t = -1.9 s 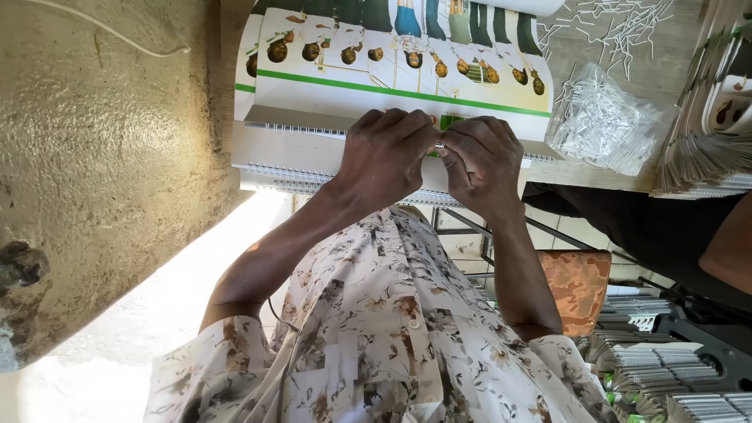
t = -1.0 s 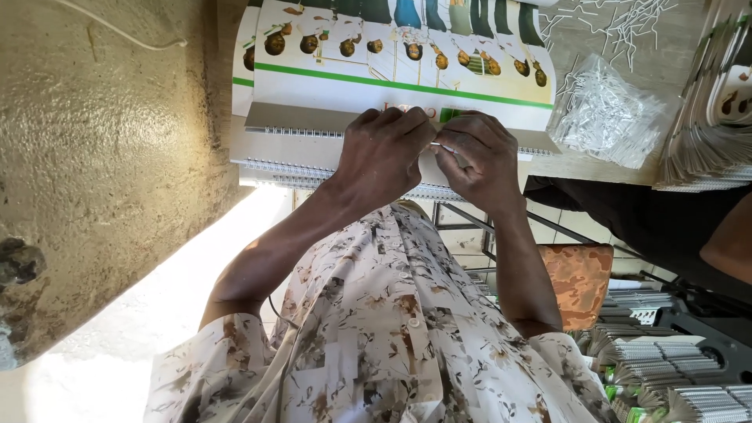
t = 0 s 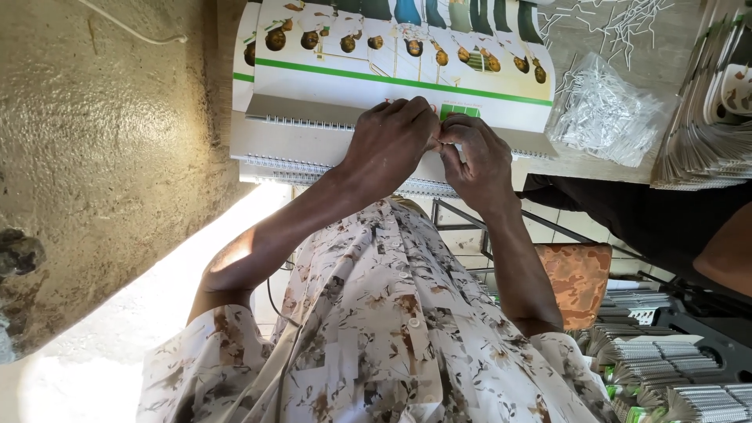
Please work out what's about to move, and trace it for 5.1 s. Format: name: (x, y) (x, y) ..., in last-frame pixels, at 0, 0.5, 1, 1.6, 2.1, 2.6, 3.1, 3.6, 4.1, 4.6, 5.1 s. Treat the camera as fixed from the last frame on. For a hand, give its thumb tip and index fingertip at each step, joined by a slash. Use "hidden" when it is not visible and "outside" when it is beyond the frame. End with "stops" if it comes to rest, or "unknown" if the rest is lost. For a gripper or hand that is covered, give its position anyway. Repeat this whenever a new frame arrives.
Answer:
spiral-bound wall calendar: (401, 74) (412, 73) (430, 58) outside (483, 1) stops
spiral-bound wall calendar: (294, 143) (294, 143) (294, 143) (294, 143) (294, 143) (396, 90) (394, 87) (383, 92) (380, 94) (386, 92) (389, 87)
white wire hanger hook: (439, 141) (451, 135) (440, 124) hidden hidden hidden hidden hidden hidden hidden hidden
white wire hanger hook: hidden hidden hidden hidden hidden (464, 139) (427, 164) (412, 172) (389, 167) (411, 169) (412, 161)
left hand: (435, 124)/(422, 135) (444, 133)/(455, 123) (412, 125)/(421, 126) (429, 38)/(449, 35) (401, 111)/(411, 62) (364, 171)/(376, 164) (366, 160)/(378, 154) (367, 154)/(362, 170) (341, 145)/(343, 166) (393, 159)/(392, 177) (380, 154)/(401, 162)
right hand: (435, 138)/(442, 142) (444, 135)/(452, 131) (448, 126)/(459, 122) (546, 78)/(545, 91) (553, 55)/(555, 73) (506, 140)/(497, 135) (448, 171)/(445, 174) (434, 175)/(431, 178) (407, 172)/(404, 176) (416, 158)/(414, 166) (415, 156)/(413, 159)

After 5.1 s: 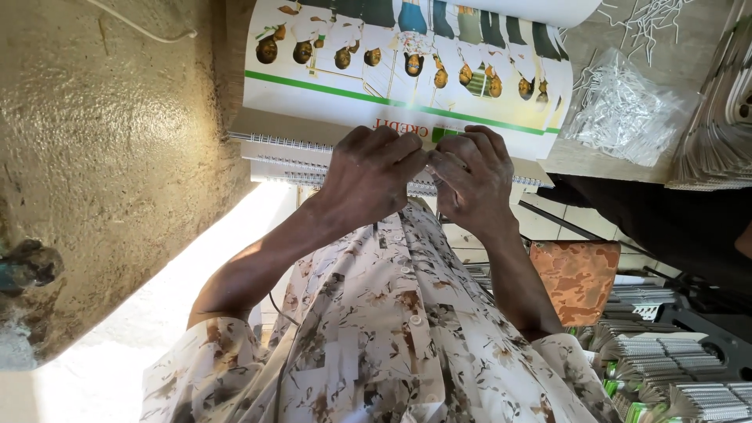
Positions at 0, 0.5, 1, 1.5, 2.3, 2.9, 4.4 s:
spiral-bound wall calendar: (405, 89) (401, 89) (404, 89) (402, 89) (457, 51) (507, 16) (507, 16)
spiral-bound wall calendar: (288, 153) (288, 153) (288, 153) (288, 153) (288, 153) (409, 100) (393, 104)
white wire hanger hook: hidden hidden hidden hidden hidden (466, 153) (411, 173)
left hand: (394, 158)/(415, 166) (397, 151)/(406, 170) (435, 169)/(435, 155) (395, 152)/(405, 152) unknown
right hand: (430, 160)/(427, 163) (432, 159)/(430, 161) (429, 162)/(435, 157) (432, 156)/(442, 157) (551, 127)/(551, 133) (490, 156)/(488, 148) (432, 178)/(425, 182)

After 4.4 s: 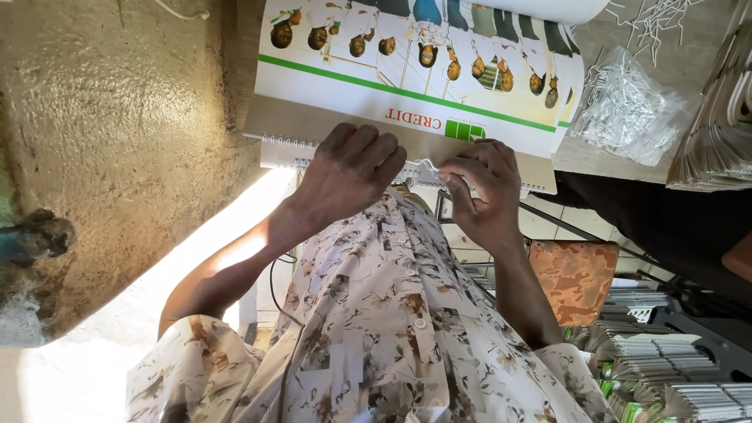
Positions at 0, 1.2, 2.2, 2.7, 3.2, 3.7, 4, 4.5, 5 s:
spiral-bound wall calendar: (416, 87) (422, 82) (413, 76) (417, 82) (417, 86) (415, 91) (446, 74) outside (561, 19)
white wire hanger hook: (425, 162) (446, 158) (449, 145) (439, 152) (441, 157) (423, 143) hidden hidden hidden
left hand: (384, 147)/(385, 160) (425, 138)/(429, 148) (420, 128)/(432, 136) (426, 144)/(424, 145) (432, 154)/(444, 138) (401, 140)/(403, 146) (372, 127)/(398, 120) (443, 66)/outside (403, 168)/(426, 129)
right hand: (446, 168)/(439, 171) (443, 153)/(443, 150) (444, 144)/(445, 140) (437, 150)/(441, 150) (439, 153)/(445, 146) (443, 150)/(453, 145) (618, 124)/(605, 130) (560, 75)/(562, 83) (596, 79)/(594, 84)

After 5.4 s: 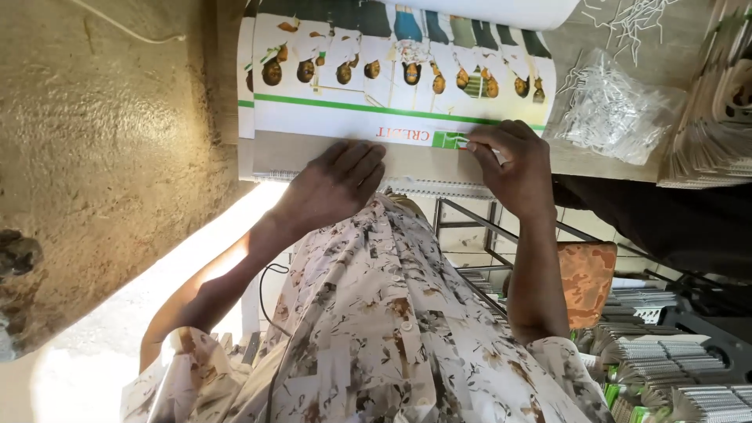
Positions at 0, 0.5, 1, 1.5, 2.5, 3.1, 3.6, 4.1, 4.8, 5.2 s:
spiral-bound wall calendar: (399, 103) (404, 105) (399, 111) (399, 114) (399, 107) (396, 113) (399, 111) (409, 101) (405, 93) outside
white wire hanger hook: (456, 140) (438, 179) (416, 179) (401, 173) (436, 169) (439, 168) (443, 171) (443, 167) hidden hidden
left hand: (374, 173)/(378, 170) (384, 165)/(383, 180) (386, 167)/(384, 179) (370, 158)/(374, 165) (409, 161)/(421, 172) (412, 163)/(419, 177) (427, 165)/(426, 169) (435, 162)/(440, 156) (367, 139)/(381, 141) (481, 45)/(506, 13)
right hand: (474, 143)/(466, 141) (461, 181)/(457, 183) (441, 183)/(436, 186) (417, 181)/(419, 182) (439, 167)/(437, 170) (438, 167)/(432, 172) (435, 165)/(444, 166) (443, 161)/(448, 162) (543, 121)/(534, 124) (606, 33)/(596, 23)

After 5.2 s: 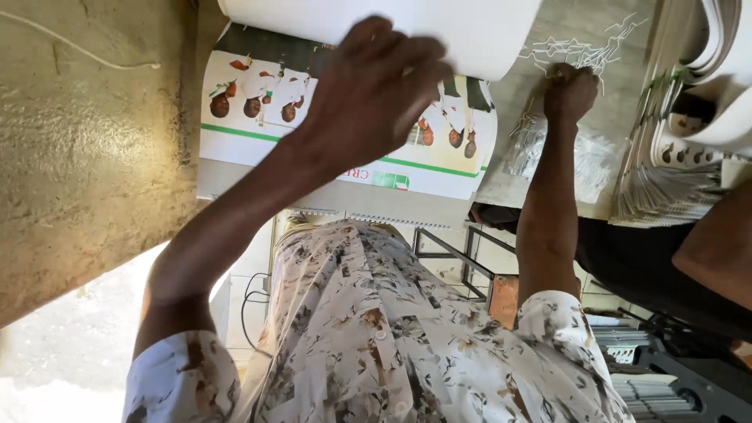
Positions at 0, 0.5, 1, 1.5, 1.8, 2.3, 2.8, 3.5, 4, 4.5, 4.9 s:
spiral-bound wall calendar: (382, 26) (360, 49) stops
spiral-bound wall calendar: (344, 135) (344, 135) (339, 132) (329, 138) (326, 140) (319, 143) (323, 136) stops
white wire hanger hook: hidden hidden (404, 163) (382, 202) (370, 204) (343, 207) (334, 195) (366, 198) (371, 195) stops
left hand: (417, 81)/(436, 56) (345, 200)/(371, 150) (318, 208)/(324, 214) (330, 190)/(326, 208) (322, 189)/(321, 208) (297, 185)/(297, 203) (302, 173)/(304, 192) (341, 187)/(350, 201) (340, 179)/(349, 195) (369, 196)/(364, 183) (359, 191)/(363, 193)
right hand: (558, 81)/(550, 72) (584, 64)/(575, 67) (425, 169)/(422, 170) (393, 206)/(397, 208) (379, 211)/(383, 212) (352, 213)/(356, 214) (339, 204)/(350, 199) (370, 193)/(369, 198) (368, 193)/(371, 193) (370, 194)/(374, 185) (370, 194)/(372, 187)

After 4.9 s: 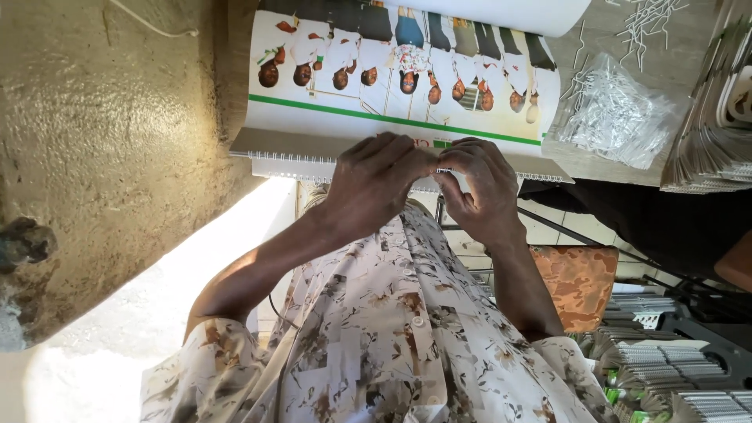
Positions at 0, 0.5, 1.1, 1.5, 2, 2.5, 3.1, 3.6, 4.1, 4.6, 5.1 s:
spiral-bound wall calendar: (399, 101) (416, 86) (410, 84) (412, 103) (410, 105) (442, 80) (512, 25) stops
spiral-bound wall calendar: (288, 169) (288, 169) (288, 169) (288, 169) (288, 169) (288, 169) (404, 108) (403, 105) (397, 110) (395, 114) (402, 114)
white wire hanger hook: (439, 169) (427, 151) (426, 152) (413, 172) (401, 191) hidden hidden hidden hidden hidden hidden
white wire hanger hook: hidden hidden hidden hidden hidden outside (428, 169) (427, 183) (419, 184) (395, 180) (428, 181)
left hand: (425, 165)/(429, 167) (378, 142)/(373, 150) (375, 141)/(387, 147) (367, 152)/(373, 148) (373, 186)/(385, 177) unknown
right hand: (434, 167)/(438, 160) (444, 156)/(450, 150) (451, 150)/(458, 150) (624, 66)/(623, 66) (574, 55)/(575, 67) (730, 61)/(741, 70) (459, 173)/(451, 172) (453, 188)/(445, 189) (445, 187)/(439, 189) (421, 183)/(411, 186) (433, 175)/(434, 180)

